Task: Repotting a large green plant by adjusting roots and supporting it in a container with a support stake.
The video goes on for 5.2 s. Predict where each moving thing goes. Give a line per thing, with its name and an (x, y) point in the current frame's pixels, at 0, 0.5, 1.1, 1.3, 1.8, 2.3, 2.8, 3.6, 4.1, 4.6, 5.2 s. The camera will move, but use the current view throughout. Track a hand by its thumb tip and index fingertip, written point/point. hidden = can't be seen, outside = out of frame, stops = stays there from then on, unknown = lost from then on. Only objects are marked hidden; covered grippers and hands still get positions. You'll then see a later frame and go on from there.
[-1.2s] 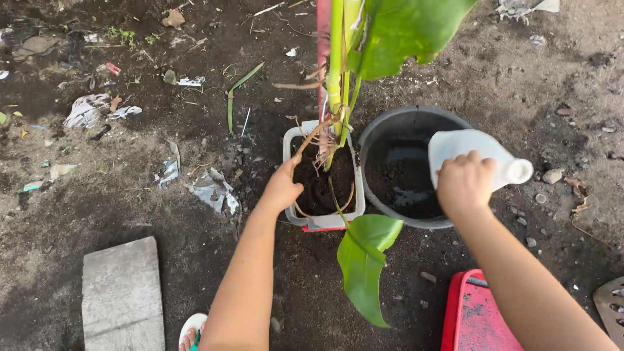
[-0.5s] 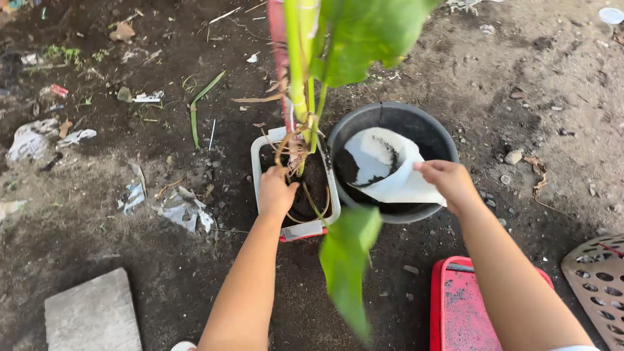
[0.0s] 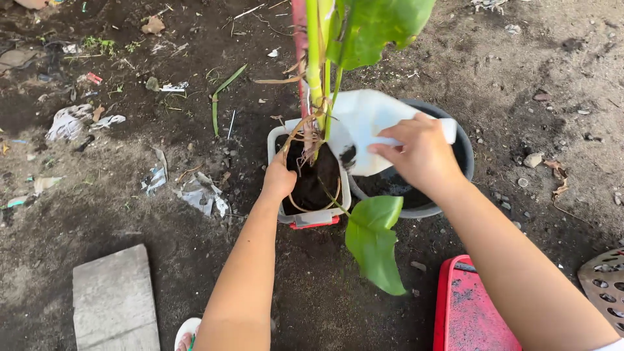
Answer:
white plastic jug scoop: (380, 132) (420, 147) stops
left hand: (291, 172)/(288, 145) (320, 164)/(312, 145) (317, 175)/(312, 159) (314, 190)/(307, 163) (322, 207)/(316, 163) (309, 210)/(301, 168) (310, 216)/(298, 206) (318, 193)/(309, 170) (311, 185)/(308, 201) unknown
right hand: (372, 156)/(382, 143) (343, 178)/(336, 152) (338, 184)/(339, 166) (335, 195)/(333, 172) (336, 180)/(332, 167) (336, 189)/(332, 166) (339, 186)/(336, 166) (333, 199)/(327, 170) (355, 165)/(361, 181) (241, 80)/(243, 78) unknown

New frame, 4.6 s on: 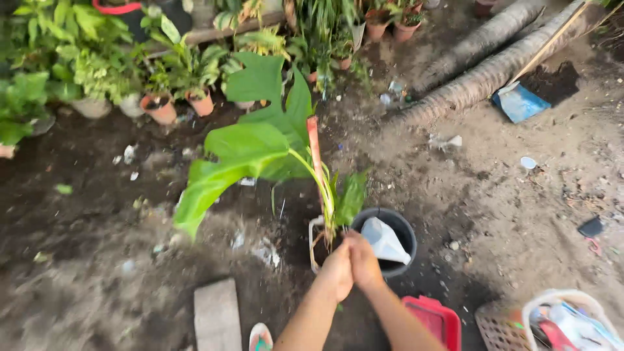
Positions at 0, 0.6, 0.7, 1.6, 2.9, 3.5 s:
left hand: (346, 236)/(360, 238) (335, 226)/(335, 222) (326, 219)/(329, 225) (316, 223)/(310, 215) (313, 242)/(311, 218) (302, 248)/(306, 220)
right hand: (352, 242)/(347, 235) (366, 237)/(371, 224) (382, 228)/(380, 219) (412, 206)/(397, 206) (462, 220)/(426, 206) (474, 227)/(434, 211)

